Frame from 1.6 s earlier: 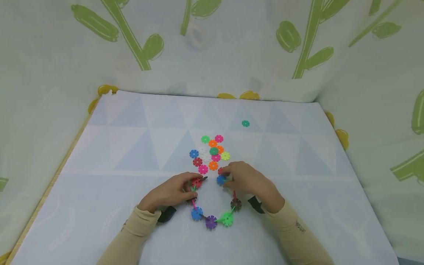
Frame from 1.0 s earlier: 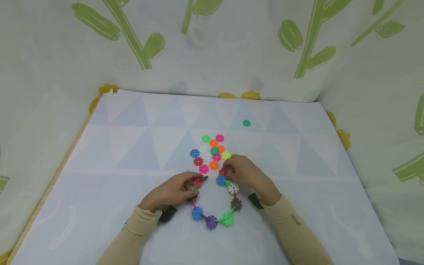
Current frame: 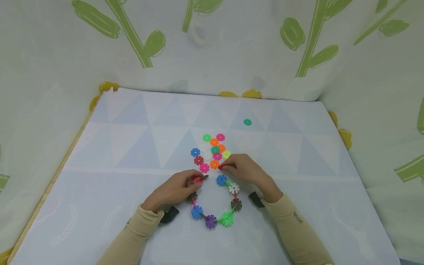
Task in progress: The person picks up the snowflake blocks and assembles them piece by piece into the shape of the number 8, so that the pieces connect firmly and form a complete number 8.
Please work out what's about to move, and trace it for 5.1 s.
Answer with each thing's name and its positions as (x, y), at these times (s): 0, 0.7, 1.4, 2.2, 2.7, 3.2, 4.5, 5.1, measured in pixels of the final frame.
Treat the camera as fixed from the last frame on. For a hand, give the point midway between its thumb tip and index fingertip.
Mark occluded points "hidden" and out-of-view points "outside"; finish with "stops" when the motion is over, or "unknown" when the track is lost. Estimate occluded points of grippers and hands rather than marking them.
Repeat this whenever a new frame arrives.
red snowflake block: (221, 167) (215, 169) (213, 175) (211, 177) (211, 177) (209, 174) stops
right hand: (221, 171) (213, 169) (210, 175) (206, 175) (207, 174) (217, 181) (226, 158) (226, 160)

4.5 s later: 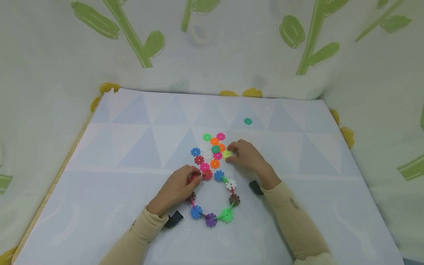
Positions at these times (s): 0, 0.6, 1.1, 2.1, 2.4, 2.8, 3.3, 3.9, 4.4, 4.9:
red snowflake block: (207, 175) (207, 175) (208, 175) (205, 172) (203, 171) (202, 170) (203, 171) (203, 172) stops
yellow snowflake block: (227, 154) (227, 157) (218, 163) (212, 169) (209, 168) (208, 168) stops
right hand: (226, 157) (226, 160) (218, 166) (211, 174) (209, 172) (207, 172) (207, 173) (207, 180) (213, 175) (213, 176)

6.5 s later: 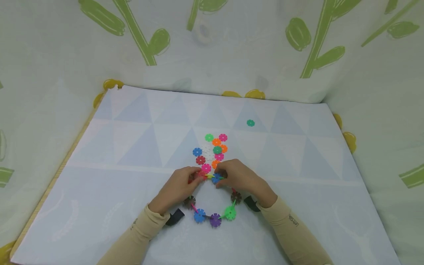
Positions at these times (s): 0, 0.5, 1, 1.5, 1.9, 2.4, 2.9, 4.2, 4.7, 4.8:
red snowflake block: (202, 175) (212, 172) (216, 174) (209, 176) (201, 178) (197, 181) hidden hidden hidden hidden
yellow snowflake block: (209, 176) (218, 176) (221, 178) (215, 180) (207, 180) (203, 181) (204, 183) (203, 182) stops
left hand: (202, 177) (198, 177) (199, 177) (193, 179) (188, 187) (201, 185) (201, 188) (200, 188) (197, 184) (197, 184)
right hand: (214, 183) (223, 187) (221, 184) (227, 183) (221, 190) (206, 186) (205, 189) (204, 187) (214, 181) (213, 181)

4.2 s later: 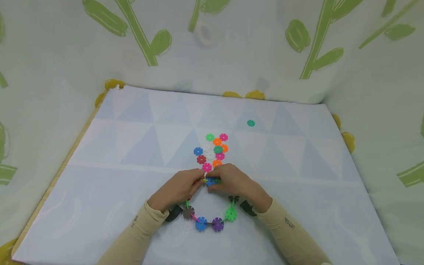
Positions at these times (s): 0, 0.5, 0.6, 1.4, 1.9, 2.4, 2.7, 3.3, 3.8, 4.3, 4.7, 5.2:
multicolored ring of linked snowflake blocks: (210, 203) (210, 198) (210, 198) (209, 201) (210, 199) (210, 198) (211, 198) (212, 198) (211, 198) (212, 196) stops
left hand: (201, 187) (198, 183) (198, 183) (208, 184) (206, 180) (203, 176) (203, 175) (205, 176) (205, 177) (204, 174) (193, 180) (195, 175)
right hand: (205, 186) (215, 180) (214, 180) (210, 182) (214, 180) (211, 179) (210, 178) (211, 178) (209, 180) (227, 167) (239, 155) (234, 149)

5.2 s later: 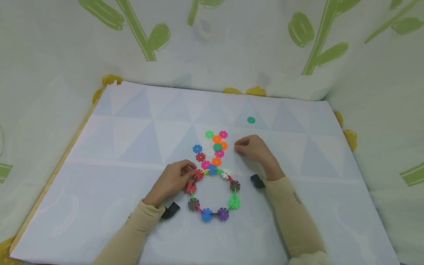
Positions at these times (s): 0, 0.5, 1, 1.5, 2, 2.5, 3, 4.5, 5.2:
multicolored ring of linked snowflake blocks: (213, 193) (213, 192) (214, 192) (213, 200) (210, 202) stops
red snowflake block: (199, 174) (199, 173) (199, 174) (198, 179) (196, 181) (196, 183) (197, 183) (194, 180) (194, 180)
yellow snowflake block: (205, 172) (206, 170) (206, 172) (205, 178) (204, 179) stops
orange snowflake block: (224, 146) (223, 145) (230, 144) (229, 156) (221, 168) (217, 170) (218, 171) (218, 175) (216, 175)
left hand: (194, 173) (194, 170) (197, 174) (203, 180) (202, 183) stops
right hand: (234, 147) (223, 147) (231, 146) (229, 158) (221, 170) (216, 172) (217, 173) (216, 178) (214, 179)

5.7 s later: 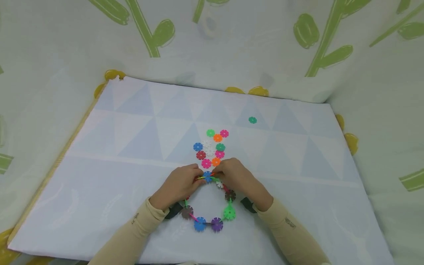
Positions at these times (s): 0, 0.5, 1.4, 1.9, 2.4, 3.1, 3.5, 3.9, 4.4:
teal snowflake block: (252, 120) (252, 120) (252, 120) (253, 121) (249, 122) (231, 157) (226, 170) (224, 174) (221, 174)
right hand: (211, 178) (231, 157) (262, 127) (255, 120) (249, 122) (230, 157) (225, 169) (222, 173) (218, 175)

